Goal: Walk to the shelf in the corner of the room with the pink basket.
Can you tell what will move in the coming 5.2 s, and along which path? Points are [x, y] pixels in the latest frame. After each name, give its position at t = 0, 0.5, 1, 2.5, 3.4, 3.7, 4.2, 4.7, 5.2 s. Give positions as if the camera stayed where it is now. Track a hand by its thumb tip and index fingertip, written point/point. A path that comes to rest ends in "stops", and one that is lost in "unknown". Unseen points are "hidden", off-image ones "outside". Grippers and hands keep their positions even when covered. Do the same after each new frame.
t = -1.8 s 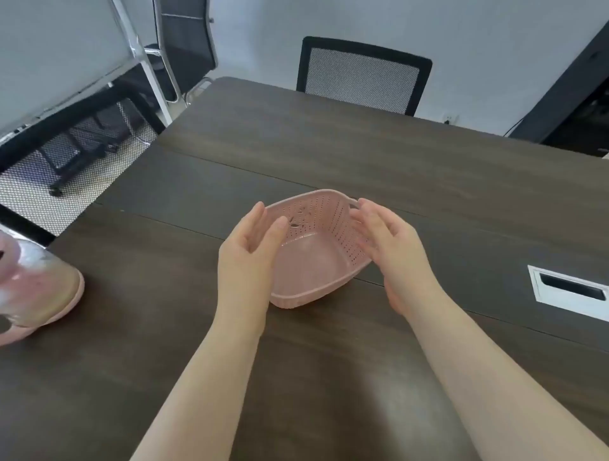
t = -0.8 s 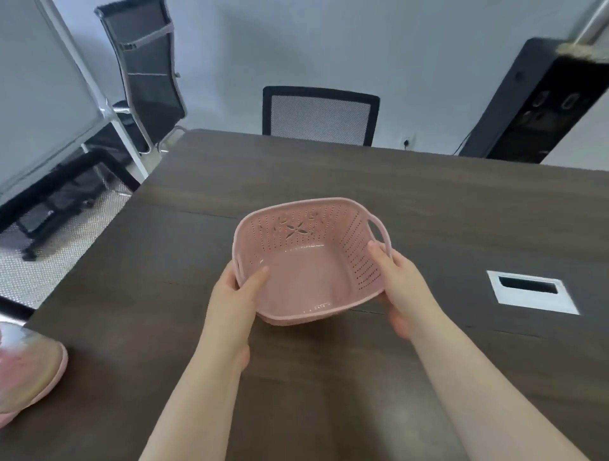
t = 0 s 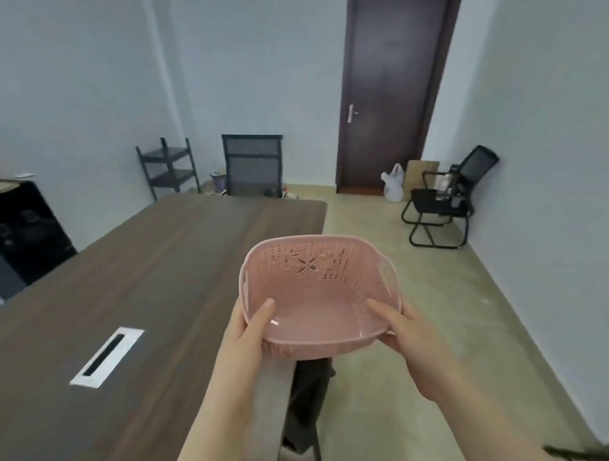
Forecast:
pink plastic basket: [320, 296] [457, 242] [449, 214] [388, 140] [339, 128] [324, 122] [298, 118] [270, 115] [243, 114]
left hand: [272, 301]/[271, 277] [426, 231]/[425, 224] [427, 203]/[424, 204] [377, 136]/[376, 139] [331, 126]/[330, 127] [318, 120]/[318, 120] [293, 119]/[293, 118] [264, 115]/[263, 114] [239, 114]/[236, 114]
right hand: [368, 302]/[362, 282] [502, 237]/[497, 231] [479, 210]/[481, 207] [400, 134]/[399, 136] [347, 125]/[345, 126] [329, 120]/[327, 121] [302, 115]/[299, 119] [274, 112]/[270, 116] [245, 113]/[242, 115]

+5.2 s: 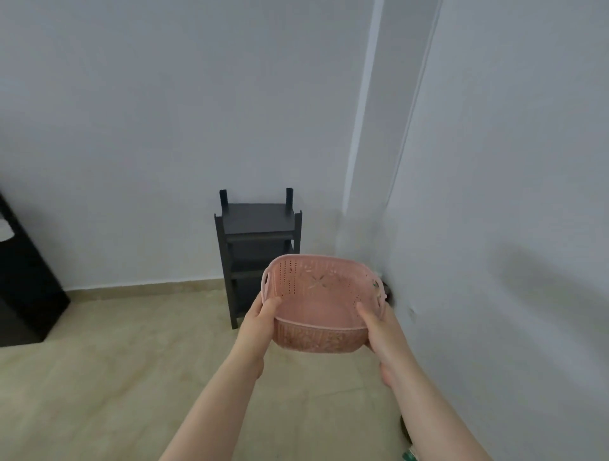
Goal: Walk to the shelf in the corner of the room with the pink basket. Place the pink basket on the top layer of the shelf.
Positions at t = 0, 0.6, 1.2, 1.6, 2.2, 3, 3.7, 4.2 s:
pink plastic basket: [322, 303] [293, 225] [266, 191] [259, 188] [255, 195] stops
left hand: [280, 298]/[285, 284] [265, 222]/[264, 217] [246, 191]/[244, 192] [247, 191]/[241, 190] [251, 200]/[239, 200] [251, 204]/[238, 204] [247, 201]/[236, 202] [243, 201]/[237, 201]
right hand: [354, 300]/[357, 290] [315, 221]/[322, 221] [284, 181]/[290, 188] [275, 179]/[275, 183] [269, 187]/[267, 191] [269, 191]/[267, 192] [271, 191]/[270, 194] [273, 195]/[275, 198]

